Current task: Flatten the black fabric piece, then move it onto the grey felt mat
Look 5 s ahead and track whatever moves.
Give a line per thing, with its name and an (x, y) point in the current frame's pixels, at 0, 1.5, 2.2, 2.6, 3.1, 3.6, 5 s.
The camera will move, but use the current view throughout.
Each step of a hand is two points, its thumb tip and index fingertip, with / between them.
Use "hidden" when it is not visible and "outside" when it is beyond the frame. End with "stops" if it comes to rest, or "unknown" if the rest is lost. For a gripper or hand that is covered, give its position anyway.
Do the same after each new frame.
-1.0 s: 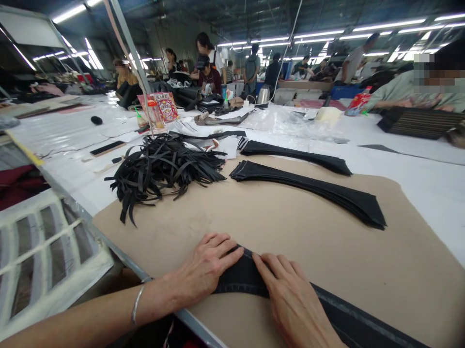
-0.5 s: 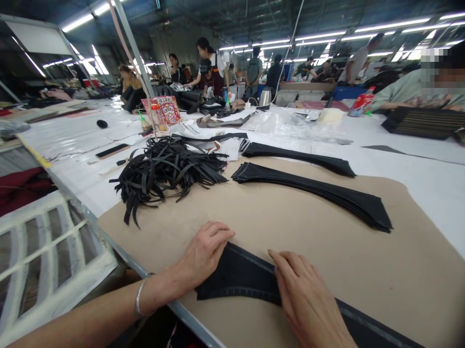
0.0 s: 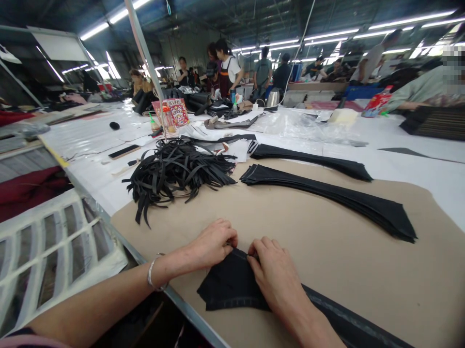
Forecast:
black curved fabric piece with folded edge: (307, 300) (307, 306) (309, 310) (335, 321) (322, 314) (321, 317) (348, 336)
left hand: (229, 246)/(235, 249) (236, 259)/(230, 264) (235, 267)/(250, 263) (237, 272)/(255, 266) (239, 277)/(260, 272) (254, 283)/(270, 285) (305, 321)/(343, 316)
right hand: (253, 256)/(250, 257) (255, 274)/(248, 276) (252, 275)/(245, 274) (275, 280)/(274, 286) (298, 296)/(289, 294) (326, 310)/(311, 309) (366, 333)/(357, 335)

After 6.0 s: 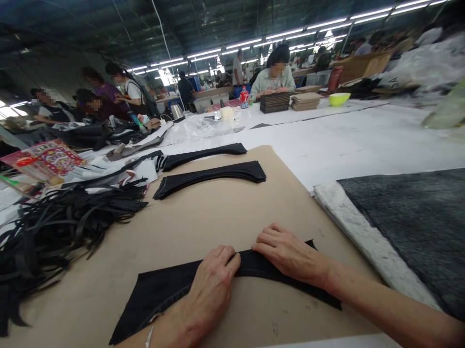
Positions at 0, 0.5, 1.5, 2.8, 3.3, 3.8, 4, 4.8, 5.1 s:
black curved fabric piece with folded edge: (243, 264) (245, 263) (242, 264) (237, 264) (217, 271) (221, 268) (217, 268) (209, 266) (208, 270)
left hand: (228, 266)/(241, 260) (234, 266)/(251, 252) (257, 262)/(273, 248) (270, 261)/(290, 245) (222, 274)/(235, 257) (210, 270)/(217, 253) (203, 273)/(207, 253) (296, 268)/(304, 248) (298, 268)/(302, 268)
right hand: (259, 251)/(255, 255) (275, 254)/(267, 255) (296, 248)/(285, 247) (337, 258)/(310, 232) (320, 263)/(287, 242) (312, 247)/(304, 238) (311, 248)/(307, 243) (298, 258)/(296, 245) (308, 258)/(312, 269)

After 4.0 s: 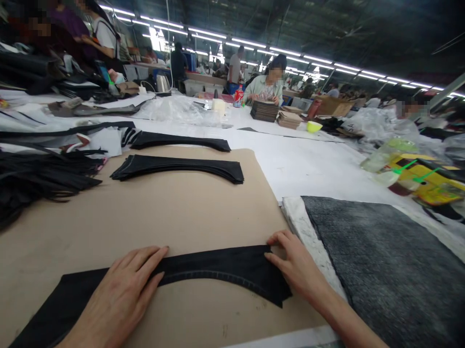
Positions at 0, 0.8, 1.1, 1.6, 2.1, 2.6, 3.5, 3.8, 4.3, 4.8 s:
black curved fabric piece with folded edge: (178, 267) (173, 265) (171, 269) (168, 276) (169, 278) (167, 280) (168, 289) (175, 297) (216, 261) (189, 161)
left hand: (161, 271)/(170, 249) (261, 273)/(271, 255) (263, 275)/(266, 274) (271, 286)/(268, 288) (268, 286)/(264, 287) (263, 289)/(260, 292) (271, 283)/(261, 296) (274, 283)/(264, 291) (207, 278)/(210, 264) (129, 163)/(132, 162)
right hand: (272, 252)/(270, 247) (267, 266)/(265, 252) (276, 267)/(275, 275) (279, 270)/(277, 283) (279, 272)/(276, 285) (279, 275)/(278, 289) (278, 270)/(282, 291) (283, 259)/(287, 283) unknown

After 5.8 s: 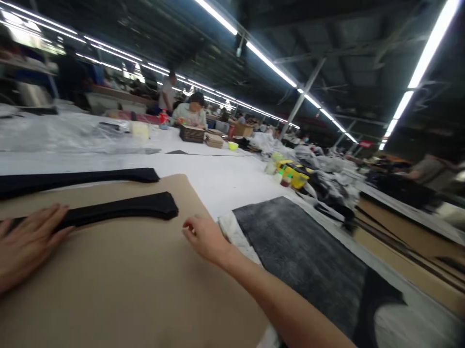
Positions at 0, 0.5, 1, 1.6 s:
black curved fabric piece: (369, 304) (369, 304) outside outside
right hand: (191, 230)/(191, 227) outside outside outside

